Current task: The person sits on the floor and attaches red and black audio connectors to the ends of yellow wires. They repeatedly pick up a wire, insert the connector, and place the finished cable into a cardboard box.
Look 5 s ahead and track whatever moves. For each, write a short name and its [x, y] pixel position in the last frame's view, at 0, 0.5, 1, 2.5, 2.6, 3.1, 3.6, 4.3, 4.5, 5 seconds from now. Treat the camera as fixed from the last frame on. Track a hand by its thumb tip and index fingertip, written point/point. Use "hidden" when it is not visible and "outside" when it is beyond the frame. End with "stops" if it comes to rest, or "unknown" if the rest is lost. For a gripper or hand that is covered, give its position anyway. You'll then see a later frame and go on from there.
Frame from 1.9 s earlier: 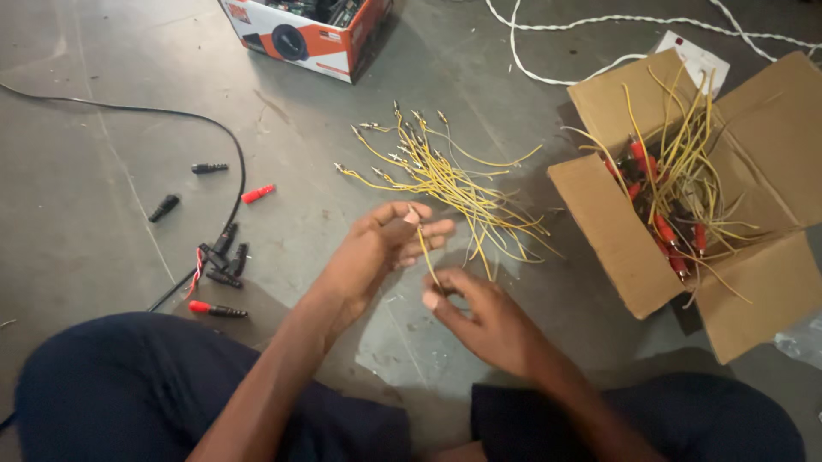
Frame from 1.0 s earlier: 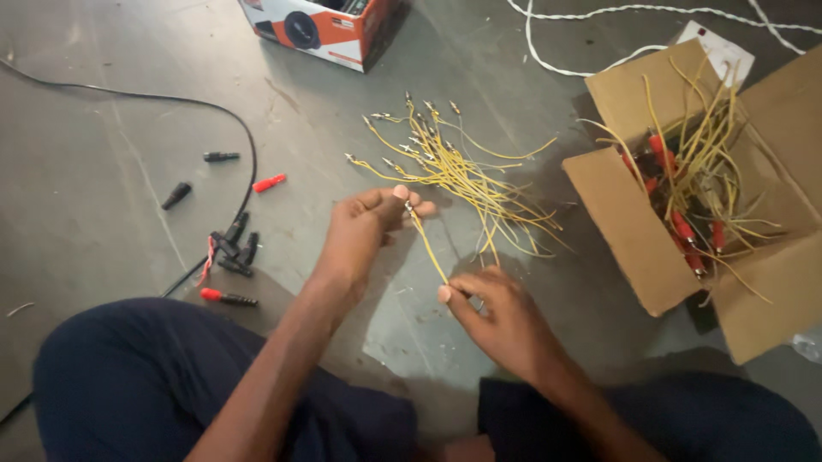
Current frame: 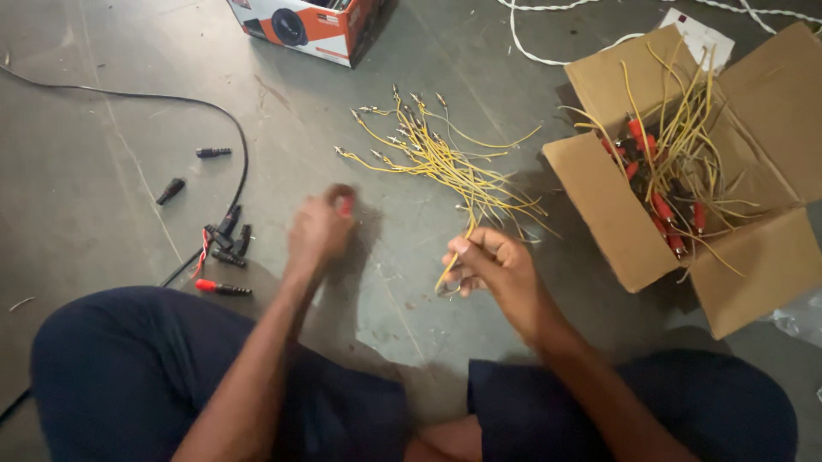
yellow wire with metal plug: [459, 249] [470, 223] [466, 226] [486, 208] [479, 217] [458, 243] [455, 236] [477, 252] [475, 244] [419, 206]
red connector sleeve: [345, 205] [401, 217] [396, 220] [414, 199] [410, 196] [398, 208] [432, 216] [446, 222] [446, 223] [448, 232]
left hand: [349, 218]/[348, 194] [386, 216]/[397, 212] [385, 214]/[396, 217] [405, 209]/[415, 191] [402, 205]/[410, 189] [393, 191]/[398, 184] [428, 206]/[429, 189] [423, 194]/[441, 204] [426, 199]/[430, 211] [388, 183]/[374, 188]
right hand: [462, 245]/[453, 256] [530, 208]/[517, 208] [530, 209]/[519, 210] [540, 204]/[524, 205] [531, 207]/[519, 209] [484, 234]/[504, 261] [454, 246]/[459, 261] [458, 239]/[456, 236] [460, 241]/[462, 236] [464, 250]/[470, 248]

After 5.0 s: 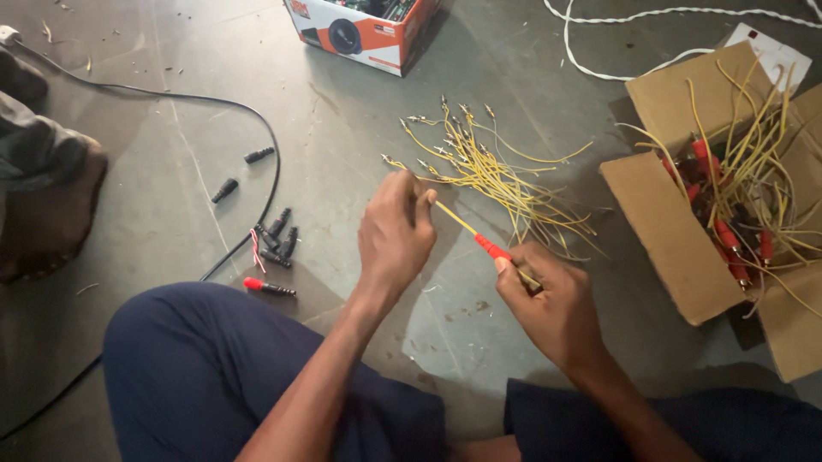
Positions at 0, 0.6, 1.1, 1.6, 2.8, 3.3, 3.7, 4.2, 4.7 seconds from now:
yellow wire with metal plug: [457, 219] [449, 218] [482, 256] [467, 242] hidden hidden hidden [509, 241] [508, 245]
left hand: [427, 195]/[413, 200] [419, 192]/[411, 199] [473, 259]/[493, 248] [487, 254]/[471, 242] [448, 253]/[463, 225] unknown
right hand: [502, 265]/[507, 263] [501, 265]/[509, 260] [508, 268]/[510, 257] [518, 268]/[520, 252] [418, 210]/[418, 193] unknown

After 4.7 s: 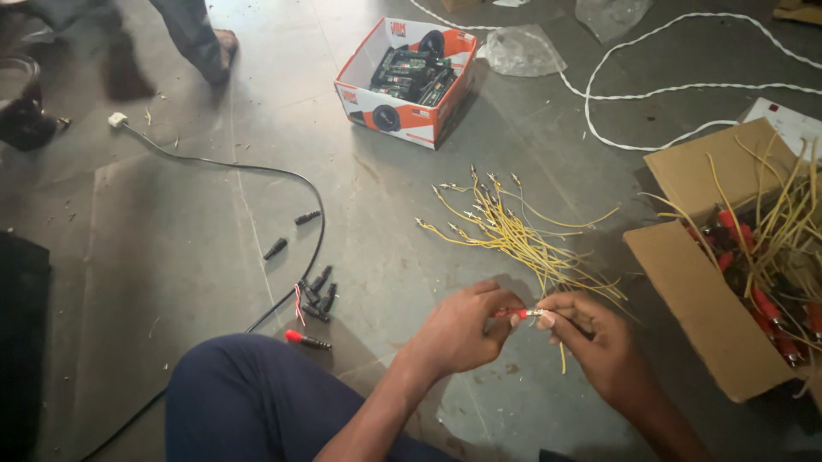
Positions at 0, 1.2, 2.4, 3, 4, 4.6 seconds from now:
yellow wire with metal plug: [529, 313] [483, 303] [423, 290] [400, 327] [399, 330] [402, 324]
left hand: [510, 323]/[519, 312] [501, 316]/[507, 300] [502, 320]/[512, 305] [508, 325]/[514, 309] [512, 318]/[503, 311] [508, 300]/[494, 315]
right hand: [548, 322]/[541, 312] [528, 311]/[525, 312] [531, 300]/[531, 335] [536, 305]/[543, 333] [527, 305]/[524, 330] [526, 305]/[528, 330]

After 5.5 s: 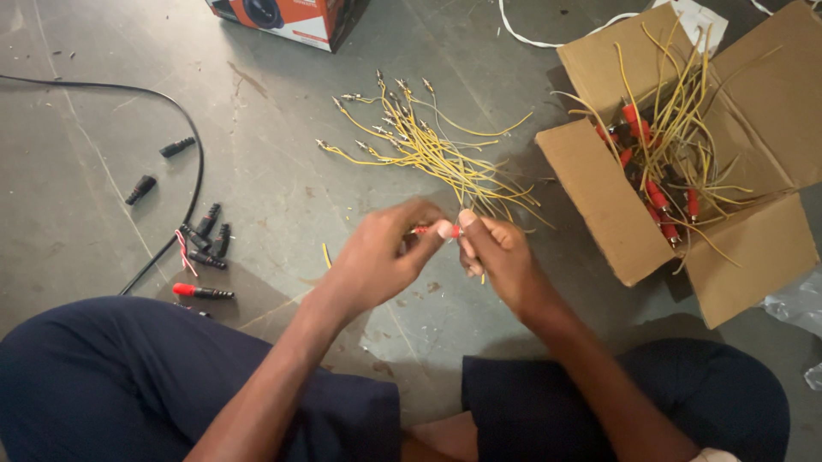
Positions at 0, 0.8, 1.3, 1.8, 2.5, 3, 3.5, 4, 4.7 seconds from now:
left hand: [442, 236]/[437, 227] [442, 247]/[435, 222] [436, 240]/[431, 227] [440, 230]/[425, 234] [437, 216]/[414, 249] [444, 228]/[423, 245] [454, 242]/[438, 218] [448, 244]/[435, 217] [443, 255]/[437, 202]
right hand: [466, 217]/[473, 256] [462, 219]/[460, 255] [462, 217]/[469, 254] [457, 221]/[460, 254] [459, 222]/[460, 252] [459, 220]/[456, 249] [461, 219]/[462, 252] [459, 222]/[452, 250] [459, 219]/[459, 251]

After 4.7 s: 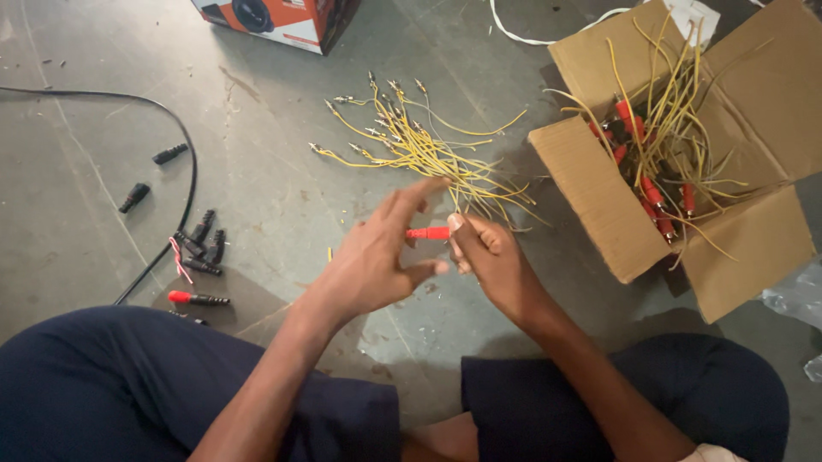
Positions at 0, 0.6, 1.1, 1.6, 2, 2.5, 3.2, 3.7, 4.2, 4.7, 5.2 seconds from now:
yellow wire with metal plug: [330, 255] hidden hidden [342, 243] hidden hidden [400, 244] hidden hidden hidden [361, 212]
left hand: [440, 255]/[432, 202] [430, 250]/[436, 211] [435, 244]/[424, 230] [440, 230]/[419, 252] [438, 223]/[416, 257] [445, 241]/[421, 252] [442, 246]/[434, 225] [447, 249]/[433, 220] [444, 249]/[434, 214] [437, 238]/[434, 226] [436, 245]/[435, 225]

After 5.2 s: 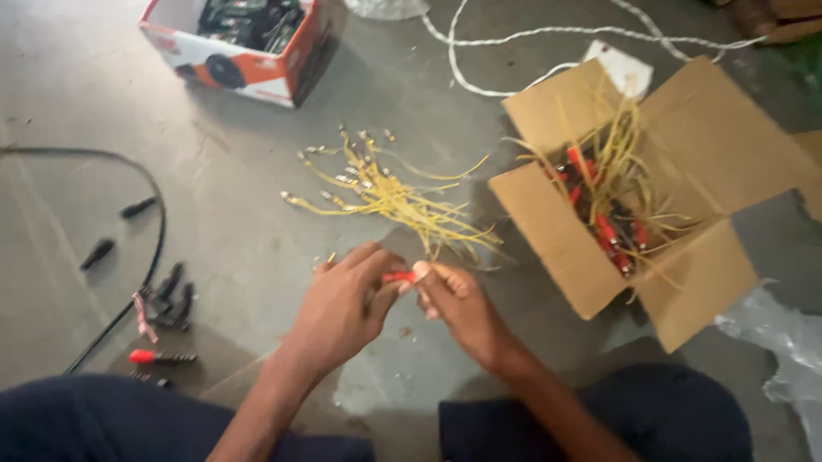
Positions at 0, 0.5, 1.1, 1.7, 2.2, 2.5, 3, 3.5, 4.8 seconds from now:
yellow wire with metal plug: [330, 259] [551, 143] hidden hidden hidden hidden hidden hidden hidden
red connector sleeve: [401, 276] [700, 173] [641, 200] [591, 223] stops
yellow wire with metal plug: hidden hidden hidden [429, 250] [461, 222] [367, 292] [401, 282] [404, 279] [424, 314]
left hand: [404, 288]/[402, 268] [376, 266]/[361, 221] [381, 297]/[373, 289] [386, 303]/[374, 294] [377, 259]/[380, 271] [289, 218]/[318, 211] [393, 260]/[421, 257] [388, 257]/[400, 249] [199, 286]/[192, 282]
right hand: [422, 268]/[418, 295] [736, 208]/[684, 229] [549, 219]/[569, 200] [418, 262]/[428, 235] [507, 261]/[476, 233] [440, 336]/[418, 329] [398, 297]/[390, 286] [409, 292]/[408, 300] [419, 324]/[423, 314]

